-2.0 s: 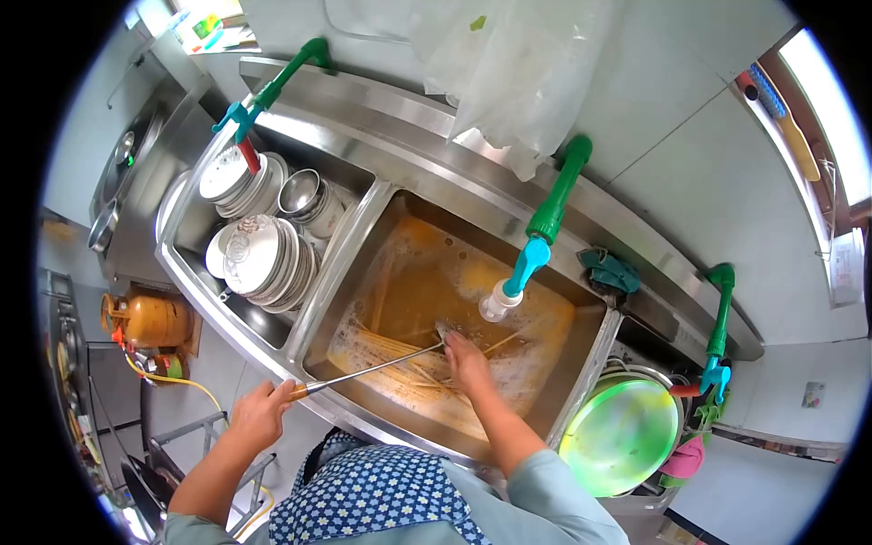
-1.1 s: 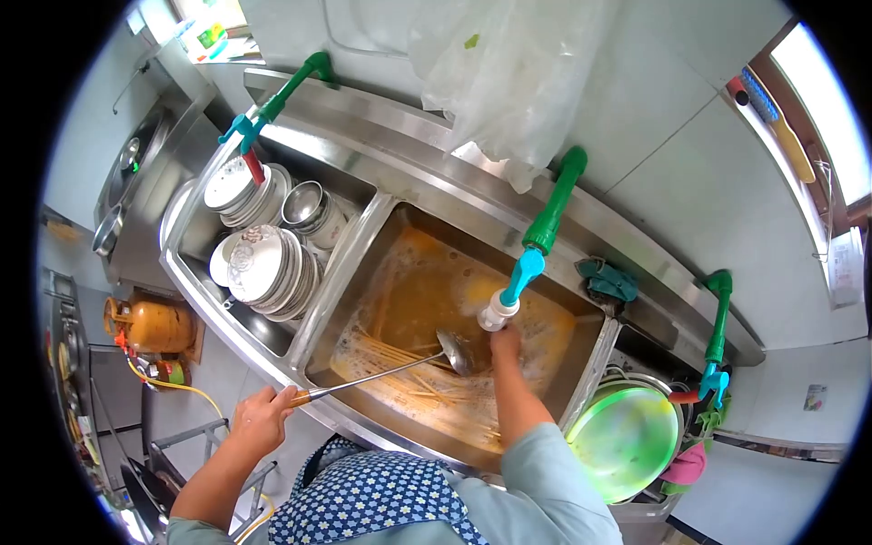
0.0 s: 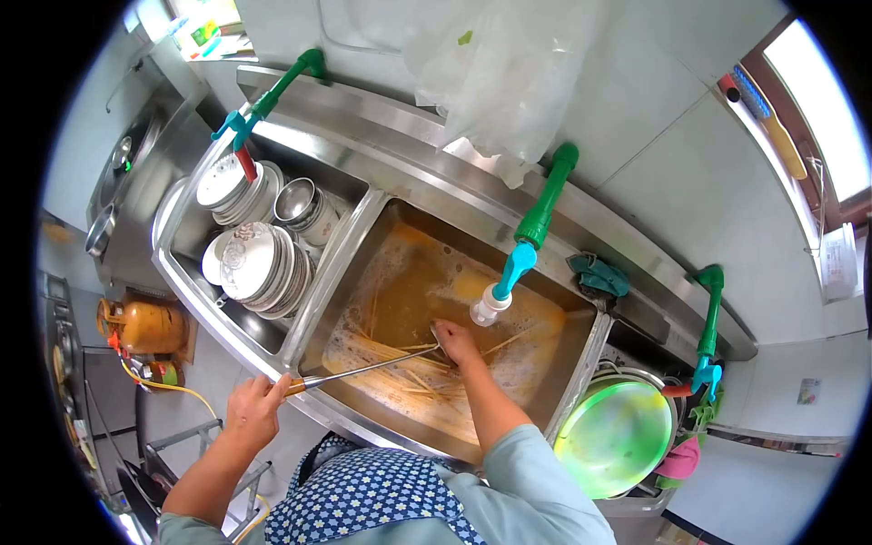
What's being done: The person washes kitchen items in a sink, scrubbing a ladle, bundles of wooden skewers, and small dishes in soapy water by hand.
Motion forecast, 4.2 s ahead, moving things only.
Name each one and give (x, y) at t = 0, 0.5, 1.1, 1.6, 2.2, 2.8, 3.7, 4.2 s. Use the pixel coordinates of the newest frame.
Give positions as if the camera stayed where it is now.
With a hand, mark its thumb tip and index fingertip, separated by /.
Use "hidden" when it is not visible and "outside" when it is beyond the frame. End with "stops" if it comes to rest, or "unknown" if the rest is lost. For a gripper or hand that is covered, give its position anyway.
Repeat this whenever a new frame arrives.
long metal spatula with wooden handle: (358, 371) (364, 379) (363, 379) (366, 378) (360, 357) (357, 344) (374, 356) (357, 352)
left hand: (278, 400)/(286, 379) (296, 421)/(290, 407) (294, 419)/(290, 403) (283, 422)/(278, 406) (294, 413)/(287, 397) (300, 401)/(292, 381) (306, 404)/(306, 386) (296, 394)/(298, 372)
right hand: (437, 323)/(435, 324) (429, 349)/(443, 331) (436, 315)/(435, 310) (451, 318)/(453, 312) (467, 317)/(465, 317) (425, 294)/(431, 279) (469, 327)/(486, 313) (437, 335)/(431, 318)

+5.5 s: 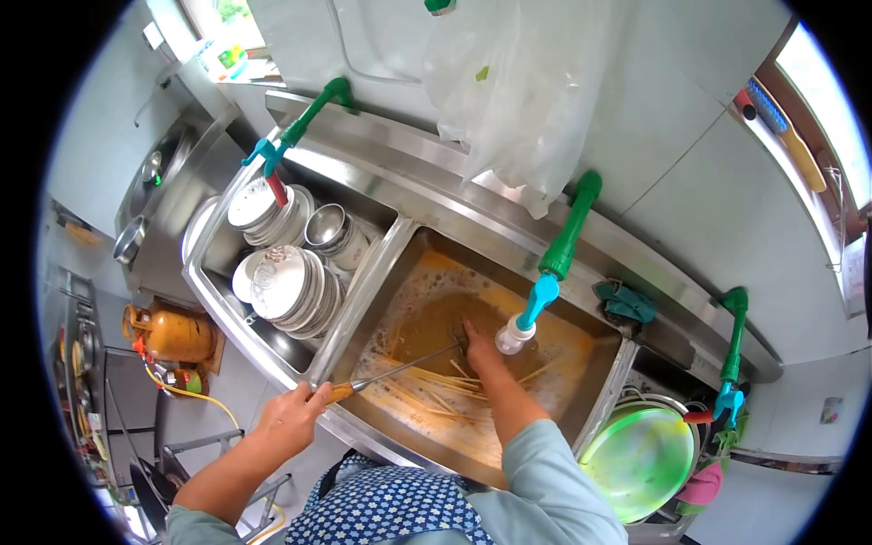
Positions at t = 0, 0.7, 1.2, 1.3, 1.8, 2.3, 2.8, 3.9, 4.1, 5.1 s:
long metal spatula with wooden handle: (390, 373) (370, 368) (352, 379) (363, 381) (369, 387) (507, 344) (397, 198) (384, 215) stops
left hand: (320, 411)/(327, 388) (308, 409)/(313, 383) (289, 415)/(292, 393) (294, 420)/(300, 398) (311, 416)/(314, 392) (255, 399)/(252, 369) (260, 414)/(259, 395) (247, 396)/(249, 383) (254, 387)/(253, 369) (320, 383)/(326, 372)
right hand: (466, 345)/(464, 322) (455, 371)/(463, 346) (426, 355)/(420, 351) (428, 361)/(421, 358) (385, 388)/(389, 385) (453, 347)/(453, 353) (387, 178)/(382, 196) (399, 304)/(401, 299) (499, 358)/(510, 347) (437, 395)/(449, 371)

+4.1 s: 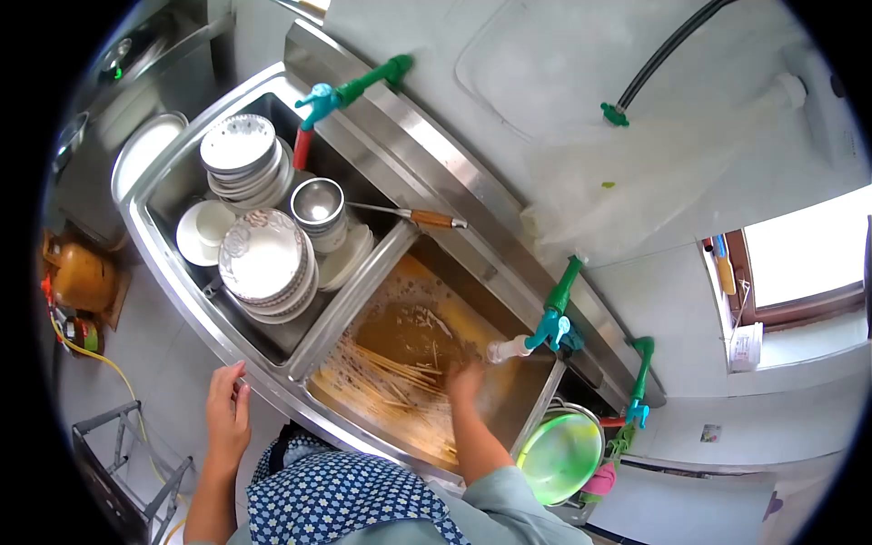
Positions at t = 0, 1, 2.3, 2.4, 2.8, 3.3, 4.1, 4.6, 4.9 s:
bundle of wooden chopsticks: (394, 375) (401, 383) (408, 373) (405, 381) (413, 381) (394, 358) (392, 373) (385, 415) (390, 412)
left hand: (242, 388)/(242, 366) (341, 386)/(346, 374) (290, 389)/(292, 376) (293, 395)/(295, 382) (288, 389)/(291, 376) (286, 402)/(289, 389) (279, 391)/(279, 371) (284, 386)/(284, 372) (287, 391)/(289, 377)
right hand: (456, 362)/(466, 354) (400, 392)/(409, 369) (450, 404)/(460, 383) (428, 433)/(429, 414) (430, 412)/(427, 397) (424, 375)/(431, 357) (401, 318)/(421, 302) (384, 424)/(379, 407) (398, 426)/(399, 406)

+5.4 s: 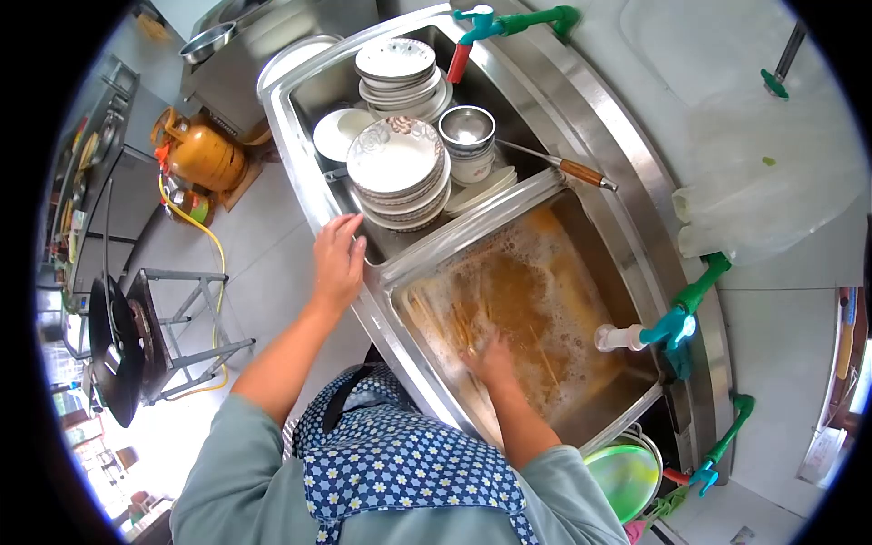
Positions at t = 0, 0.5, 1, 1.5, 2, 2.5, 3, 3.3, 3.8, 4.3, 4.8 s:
bundle of wooden chopsticks: (476, 358) (471, 361) (491, 345) (455, 368) (449, 357) (446, 350) (438, 354) (439, 350) (463, 353) stops
left hand: (359, 241)/(358, 219) (369, 222)/(371, 198) (399, 275)/(405, 249) (366, 283)/(374, 263) (282, 319)/(266, 305) (302, 341)/(297, 332) (308, 345)/(307, 341) (315, 343)/(313, 340) (316, 343)/(314, 337) (313, 350)/(313, 347) (306, 370)/(303, 363)
right hand: (472, 347)/(499, 322) (450, 370)/(477, 343) (523, 325)/(539, 321) (464, 361)/(458, 360) (450, 367)/(447, 358) (475, 315)/(480, 316) (445, 348)/(450, 342) (439, 350)/(452, 338) (453, 355)/(470, 329) (470, 342)/(479, 318) (508, 277)/(507, 255)

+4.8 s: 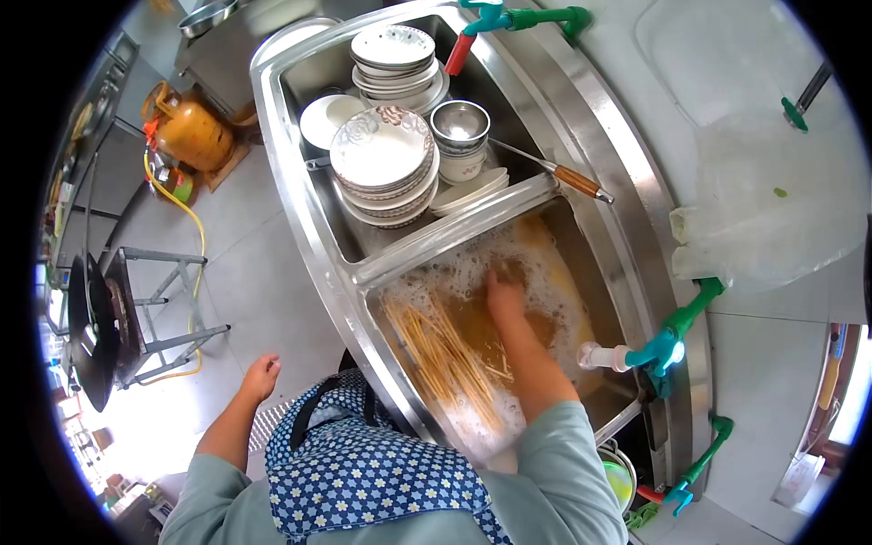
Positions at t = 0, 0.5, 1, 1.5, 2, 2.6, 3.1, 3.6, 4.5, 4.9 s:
bundle of wooden chopsticks: (440, 357) (440, 357) (440, 357) (423, 364) (426, 356) (446, 363) (417, 357) (420, 354) (444, 342) (444, 342)
left hand: (277, 365)/(274, 357) (277, 348)/(274, 340) (283, 349)/(277, 333) (287, 352)/(283, 341) (288, 351)/(285, 340) (282, 353)/(280, 344) (293, 349)/(291, 339) (284, 342)/(282, 332) (286, 343)/(284, 332) (268, 340)/(268, 329)
right hand: (490, 283)/(491, 259) (489, 289)/(485, 268) (524, 356)/(556, 329) (438, 397)/(441, 379) (440, 382)/(446, 364) (469, 376)/(464, 373) (427, 354)/(430, 351) (414, 325)/(422, 319) (447, 301)/(455, 287) (476, 290)/(479, 281)

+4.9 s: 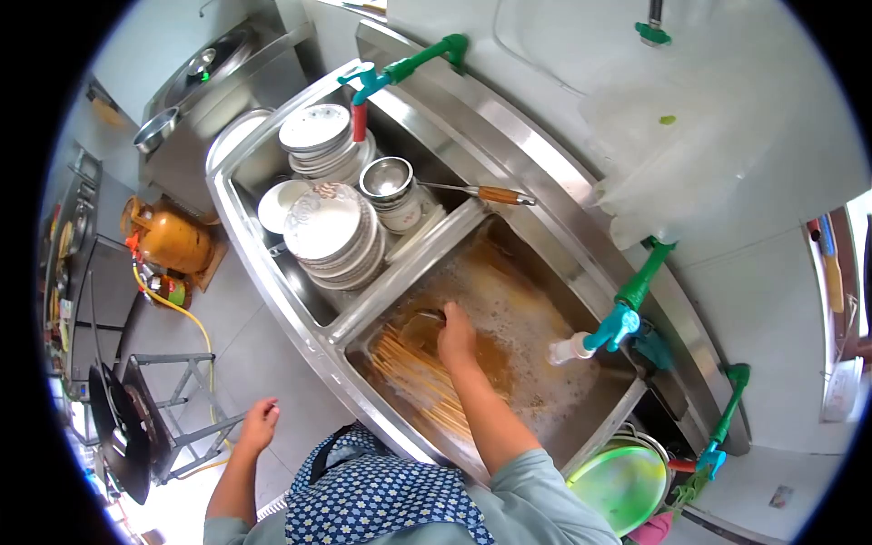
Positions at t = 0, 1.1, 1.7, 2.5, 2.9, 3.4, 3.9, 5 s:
small steel ladle: (432, 317) (487, 390) (485, 389) (477, 382) (470, 376) (475, 368) (488, 374) (471, 377)
left hand: (277, 409)/(275, 400) (447, 403)/(434, 396) (446, 406)/(438, 404) (450, 393)/(455, 391) (449, 384)/(455, 385) (442, 382)/(441, 384) (450, 390)/(450, 385) (452, 383)/(455, 390)
right hand: (442, 321)/(443, 313) (531, 418)/(531, 414) (659, 432)/(669, 427) (503, 373)/(511, 365) (491, 389)/(491, 374) (505, 369)/(516, 354) (534, 356)/(530, 354) (488, 385)/(491, 368)

